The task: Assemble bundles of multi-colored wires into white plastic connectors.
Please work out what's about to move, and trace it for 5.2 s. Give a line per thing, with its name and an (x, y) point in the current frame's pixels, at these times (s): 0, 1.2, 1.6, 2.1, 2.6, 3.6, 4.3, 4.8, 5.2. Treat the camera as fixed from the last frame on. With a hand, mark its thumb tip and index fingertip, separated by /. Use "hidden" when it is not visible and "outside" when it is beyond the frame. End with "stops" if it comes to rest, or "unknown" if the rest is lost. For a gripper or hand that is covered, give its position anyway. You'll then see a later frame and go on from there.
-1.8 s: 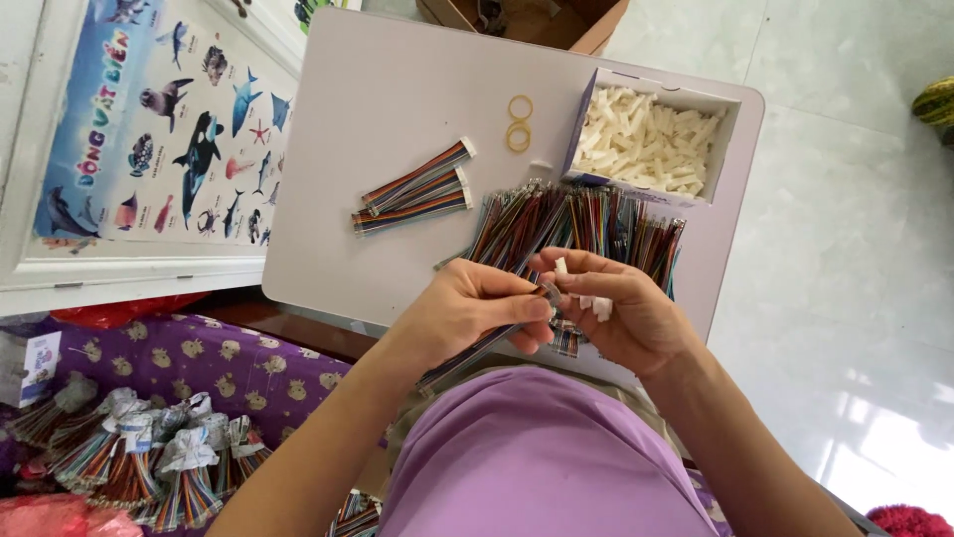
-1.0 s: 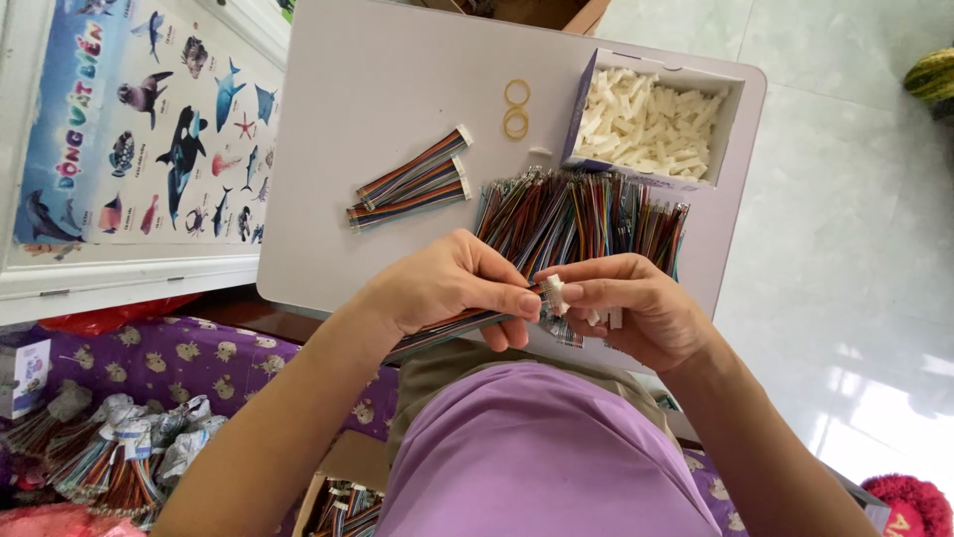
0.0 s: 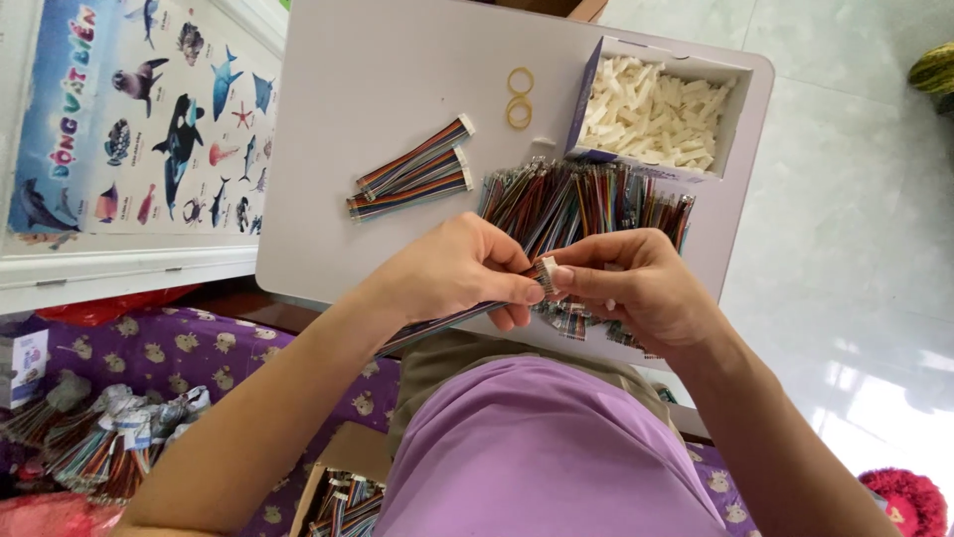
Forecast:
multi-colored wire bundle: (465, 310) (477, 276) (458, 266) (460, 258) (470, 256) (430, 157) stops
white plastic connector: (549, 274) (554, 254) (553, 249) (553, 248) (548, 231) (496, 157) stops
handful of white connectors: (608, 304) (604, 292) (607, 288) (601, 291) (591, 278) hidden hidden (652, 251) (687, 271)
left hand: (540, 293)/(534, 301) (532, 270)/(525, 261) (528, 269)/(524, 259) (526, 266)/(514, 245) (533, 252)/(526, 252) (544, 209)/(533, 211) (572, 233)/(558, 235) (617, 307)/(591, 277) (590, 305)/(573, 283)
right hand: (560, 273)/(548, 265) (563, 254)/(554, 252) (566, 247)/(557, 244) (562, 250)/(553, 243) (555, 237)/(546, 227) outside/(860, 119) outside (648, 190)/(622, 191) (673, 225)/(652, 219)

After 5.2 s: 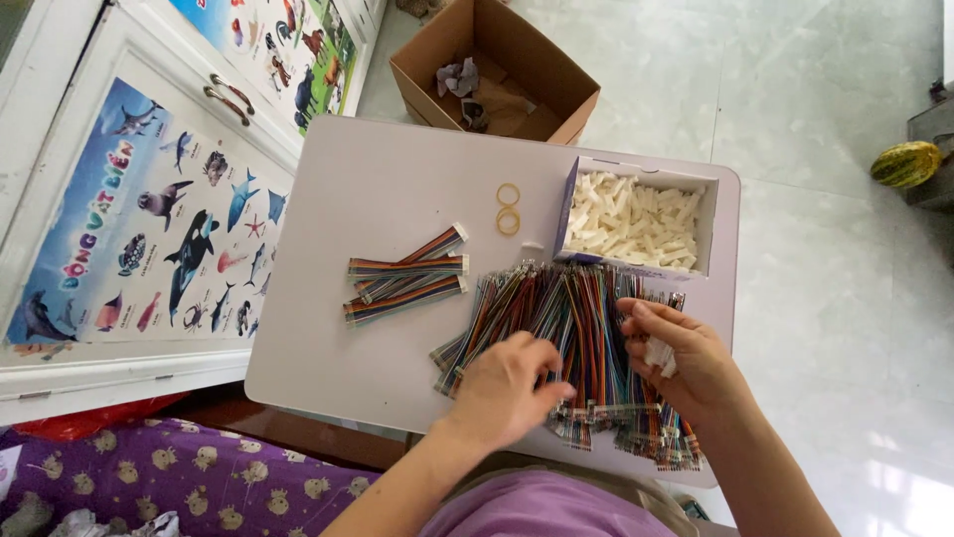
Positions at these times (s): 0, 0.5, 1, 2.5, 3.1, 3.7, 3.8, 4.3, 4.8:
multi-colored wire bundle: hidden hidden (560, 306) (527, 396) (519, 402) (510, 372) (508, 370) (466, 383) (463, 379)
white plastic connector: hidden hidden hidden hidden hidden (552, 307) (557, 306) (563, 337) (558, 342)
handful of white connectors: (659, 355) hidden hidden hidden hidden (598, 345) (600, 346) (621, 358) (616, 361)
left hand: (568, 393)/(551, 371) (614, 407)/(602, 394) (563, 344)/(598, 353) (562, 341)/(573, 345) (552, 338)/(569, 349) (553, 326)/(566, 333) (553, 325)/(565, 330) (539, 356)/(541, 371) (533, 351)/(536, 366)
right hand: (639, 311)/(620, 306) (620, 365)/(630, 397) (590, 365)/(584, 385) (575, 298)/(553, 320) (567, 311)/(544, 323) (578, 299)/(559, 295) (579, 300)/(563, 300) (575, 331)/(554, 323) (576, 335)/(551, 325)

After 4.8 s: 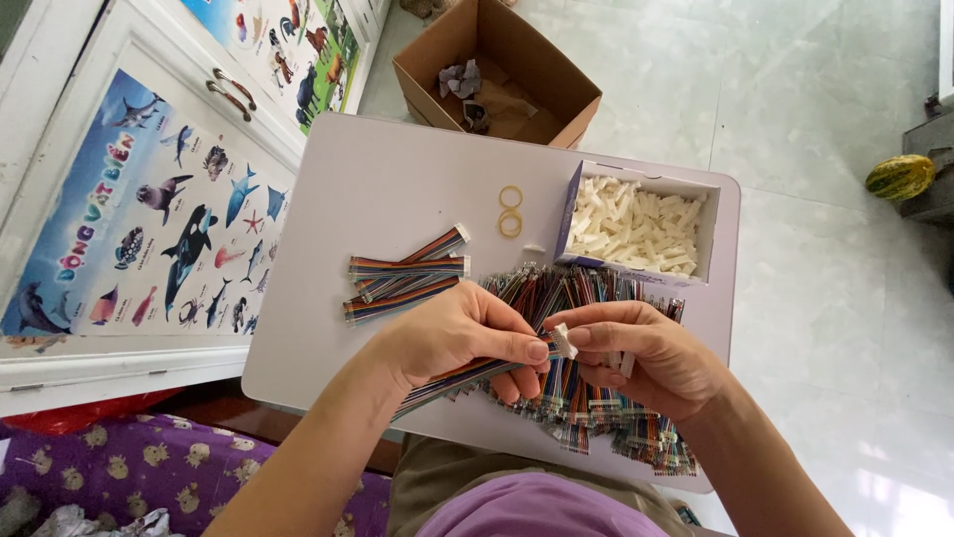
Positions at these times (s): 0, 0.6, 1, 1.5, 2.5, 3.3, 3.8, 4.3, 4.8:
multi-colored wire bundle: (468, 374) (465, 375) (468, 376) (467, 382) (459, 383) (459, 380) (465, 381) (457, 375) (450, 382)
white plastic connector: (563, 340) (555, 336) (557, 340) (553, 345) (542, 353) (543, 355) (533, 341) (529, 344) (530, 355)
left hand: (540, 347)/(542, 363) (540, 353)/(538, 364) (541, 352)/(542, 364) (540, 356)/(539, 366) (532, 358)/(526, 375) (528, 364)/(511, 367) (527, 355)/(519, 366) (522, 363)/(517, 369) (519, 369)/(509, 378)
right hand: (582, 333)/(557, 324) (573, 333)/(551, 326) (573, 337)/(552, 329) (563, 340)/(551, 334) (550, 350)/(542, 349) (553, 353)/(544, 352) (543, 345)/(534, 344) (538, 348)/(531, 345) (537, 357)/(529, 355)

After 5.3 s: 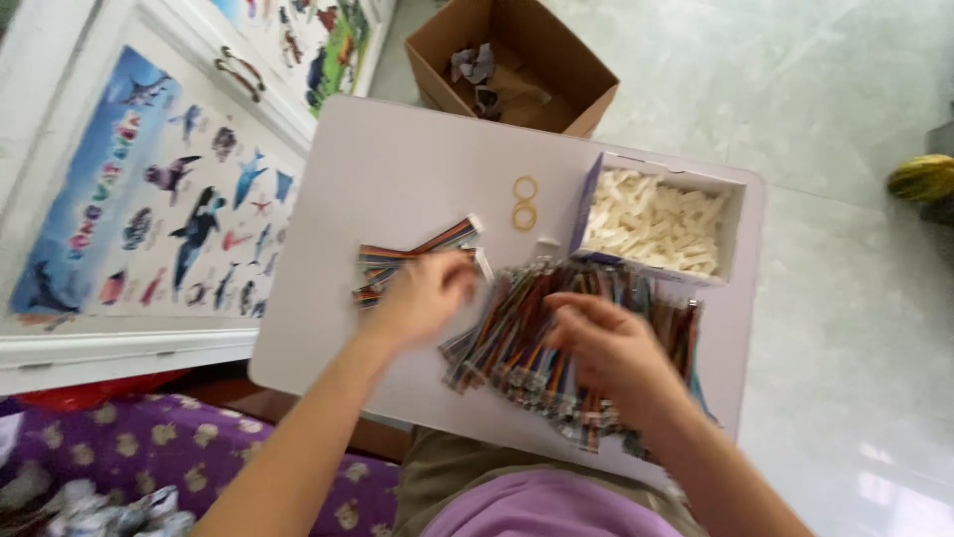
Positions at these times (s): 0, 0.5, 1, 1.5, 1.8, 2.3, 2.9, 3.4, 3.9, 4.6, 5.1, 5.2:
multi-colored wire bundle: (425, 279) (404, 223) stops
multi-colored wire bundle: hidden hidden (515, 338) (549, 334) (555, 336) (583, 319) (531, 341) (524, 418) (519, 425) (493, 431) (483, 425) (476, 431)
white plastic connector: (483, 264) (462, 219) stops
white plastic connector: hidden hidden hidden hidden hidden hidden hidden hidden hidden (570, 362) (563, 376) (567, 385)
handful of white connectors: hidden hidden hidden hidden hidden hidden hidden hidden hidden (606, 403) (622, 411) (628, 405)
left hand: (478, 292)/(475, 281) (483, 377)/(468, 356) (510, 381)/(533, 378) (554, 373)/(557, 369) (552, 350)/(575, 349) (586, 366)/(606, 364) (512, 266)/(535, 273) (577, 363)/(582, 371) (572, 356)/(584, 365) (553, 389)/(560, 400) (554, 392)/(559, 399) (552, 398)/(552, 411)
right hand: (566, 318)/(549, 309) (563, 335)/(549, 350) (545, 395)/(551, 416) (572, 392)/(568, 423) (573, 398)/(564, 421) (588, 390)/(580, 410) (563, 420)/(553, 438) (586, 319)/(563, 342) (578, 327)/(554, 338) (584, 361)/(561, 339) (582, 375)/(561, 372) (583, 372)/(566, 369)

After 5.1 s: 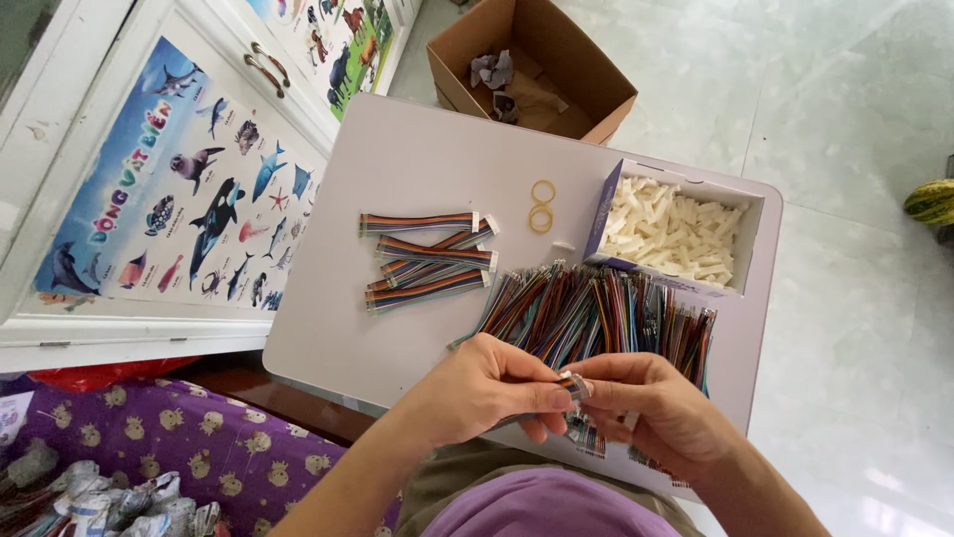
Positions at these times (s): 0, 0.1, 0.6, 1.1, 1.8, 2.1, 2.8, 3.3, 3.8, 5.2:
multi-colored wire bundle: (492, 422) (485, 428) (481, 416) (479, 407) (477, 399) (485, 388) (426, 247) stops
multi-colored wire bundle: hidden hidden hidden hidden hidden hidden (490, 334) (549, 321) (541, 331) (517, 411)
white plastic connector: (571, 379) (575, 388) (574, 383) (566, 369) (554, 370) (561, 363) (478, 217) stops
handful of white connectors: (626, 418) (632, 413) (634, 413) hidden hidden hidden (639, 378) hidden hidden hidden
left hand: (560, 395)/(564, 403) (558, 401)/(558, 414) (555, 396)/(551, 413) (552, 390)/(546, 402) (548, 384)/(537, 404) (547, 376)/(531, 389) (470, 391)/(446, 364) (535, 382)/(532, 365) (552, 341)/(562, 346) (565, 355)/(578, 370)
right hand: (587, 381)/(566, 377) (588, 377)/(571, 374) (590, 376)/(573, 371) (574, 373)/(564, 371) (561, 376)/(553, 373) (569, 363)/(560, 358) (615, 326)/(594, 330) (549, 378)/(533, 389) (559, 419)/(570, 437) (585, 329)/(561, 334)

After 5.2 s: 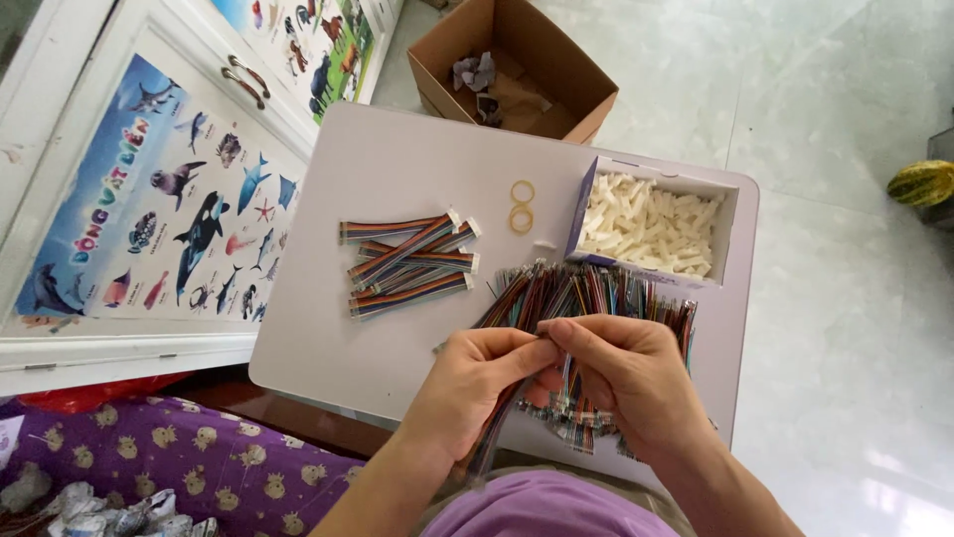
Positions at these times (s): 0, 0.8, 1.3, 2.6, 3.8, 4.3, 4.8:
multi-colored wire bundle: (504, 406) (495, 423) (484, 409) (460, 395) (456, 401) (462, 407) (479, 401)
handful of white connectors: hidden hidden hidden (603, 390) hidden (599, 363) (606, 364)
left hand: (550, 349)/(563, 364) (541, 379)/(552, 393) (545, 372)/(557, 378) (537, 372)/(530, 388) (537, 366)/(536, 380) (536, 375)/(528, 396) (536, 364)/(541, 381)
right hand: (569, 323)/(546, 329) (566, 360)/(548, 328) (568, 364)/(541, 350) (571, 354)/(555, 350) (553, 356)/(545, 350) (550, 371)/(544, 367) (558, 367)/(548, 357)

